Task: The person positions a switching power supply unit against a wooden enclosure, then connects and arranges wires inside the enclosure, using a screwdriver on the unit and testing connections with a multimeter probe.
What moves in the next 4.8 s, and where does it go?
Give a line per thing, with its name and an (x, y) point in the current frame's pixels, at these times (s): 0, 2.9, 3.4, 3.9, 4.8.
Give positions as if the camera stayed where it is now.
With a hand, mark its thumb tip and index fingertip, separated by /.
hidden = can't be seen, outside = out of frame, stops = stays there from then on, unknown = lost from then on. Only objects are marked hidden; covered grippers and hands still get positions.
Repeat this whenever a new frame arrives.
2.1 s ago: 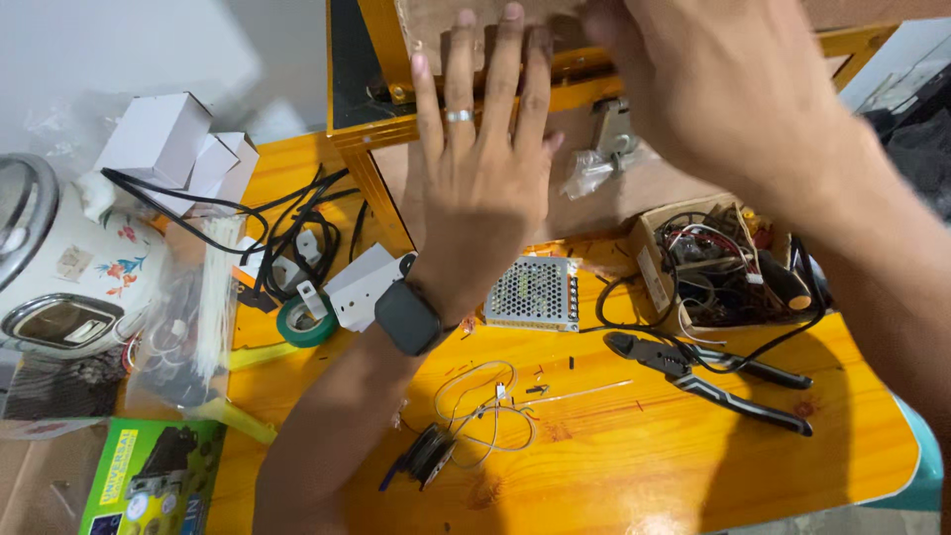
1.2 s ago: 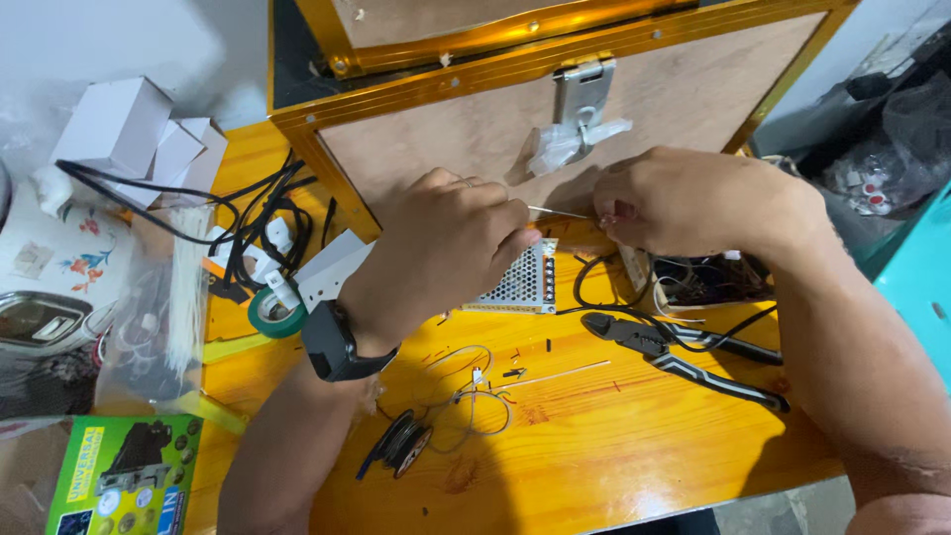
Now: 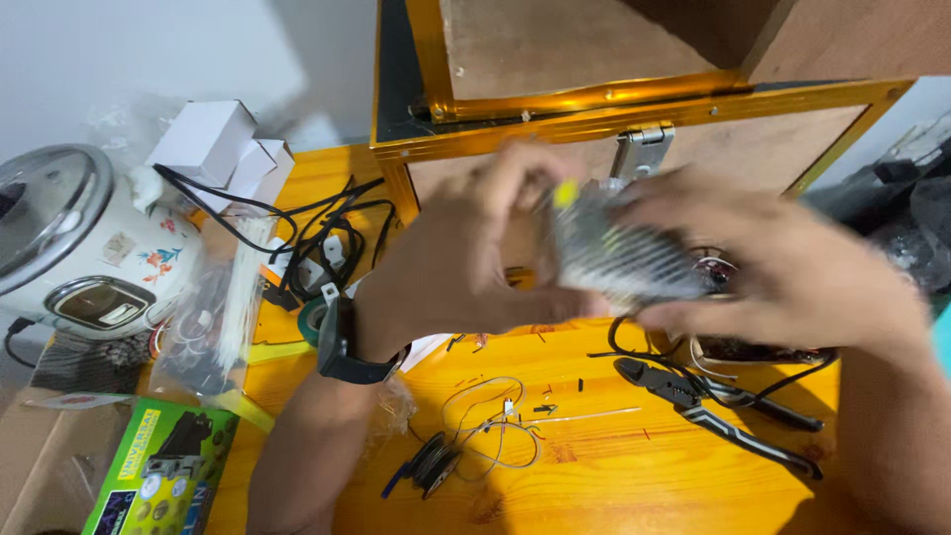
perforated metal power supply: (624, 253) hidden hidden hidden (604, 46)
red-handled screwdriver: hidden (619, 292) (619, 292) (619, 292) (637, 306)
left hand: (599, 308)/(566, 182) (524, 146)/(539, 73) (522, 146)/(540, 71) (570, 153)/(587, 93) (611, 298)/(629, 294)

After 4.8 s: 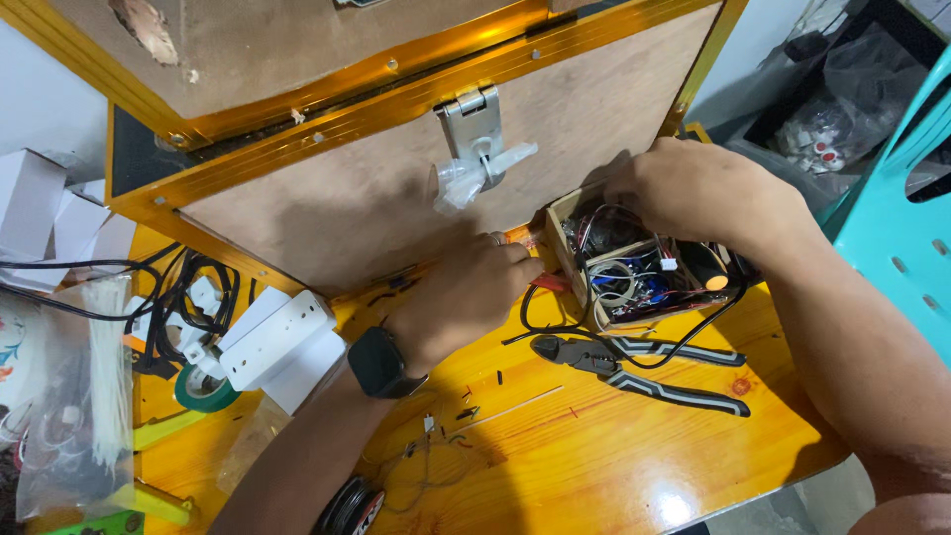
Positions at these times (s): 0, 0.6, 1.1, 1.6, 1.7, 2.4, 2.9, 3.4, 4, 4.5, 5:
red-handled screwdriver: (544, 281) (524, 277) (528, 273) (527, 271) (526, 270) (527, 269) (528, 267) (528, 268) (531, 265) (572, 285) (551, 295)
red and white connector wire: (609, 215) (609, 215) (609, 215) (595, 213) (594, 210) (552, 238) (542, 288) stops
short black cable: (669, 354) (669, 354) (669, 354) (669, 354) (669, 354) (669, 354) (669, 354) (669, 354) (652, 153) (703, 214) (709, 318)
left hand: (515, 278)/(535, 267) (498, 279)/(514, 254) (501, 277)/(515, 251) (506, 278)/(517, 251) (503, 278)/(517, 250) (505, 276)/(518, 246) (504, 272)/(518, 246) (504, 273)/(518, 253) (502, 274)/(519, 251) (549, 289)/(551, 274) (531, 295)/(545, 277)
right hand: (629, 207)/(607, 207) (641, 205)/(619, 206) (632, 206)/(613, 201) (613, 213)/(599, 202) (612, 211)/(602, 202) (601, 204)/(580, 213) (602, 242)/(566, 223) (612, 229)/(598, 206) (635, 213)/(624, 202) (663, 213)/(667, 194) (692, 275)/(657, 274)

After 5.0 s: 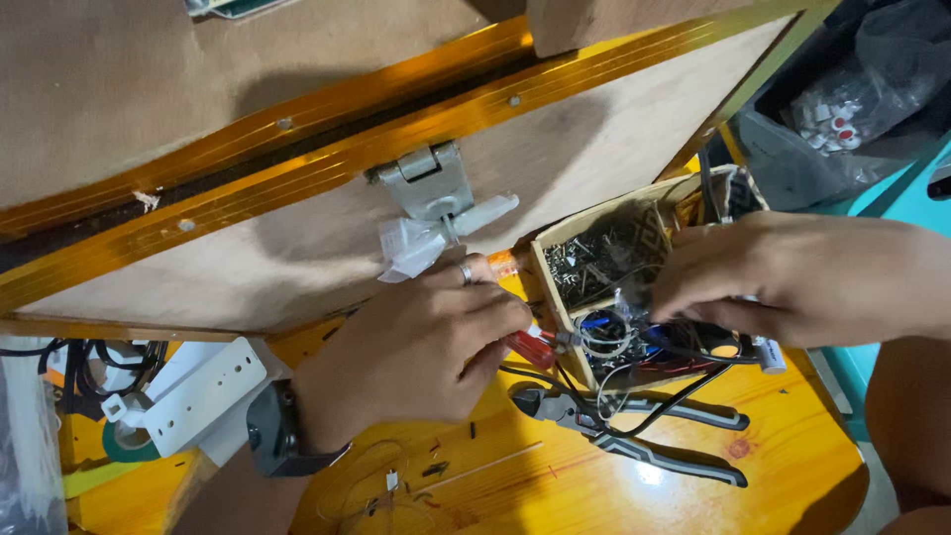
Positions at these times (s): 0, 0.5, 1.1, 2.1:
red-handled screwdriver: (528, 346) (523, 332) (508, 329) (372, 241)
short black cable: (706, 361) (653, 397) stops
left hand: (504, 348)/(520, 326) (496, 330)/(510, 304) (505, 360)/(525, 315) (382, 329)/(400, 260)
right hand: (693, 322)/(651, 318) (610, 248)/(602, 244) (586, 274)/(572, 253) (422, 330)/(412, 303)

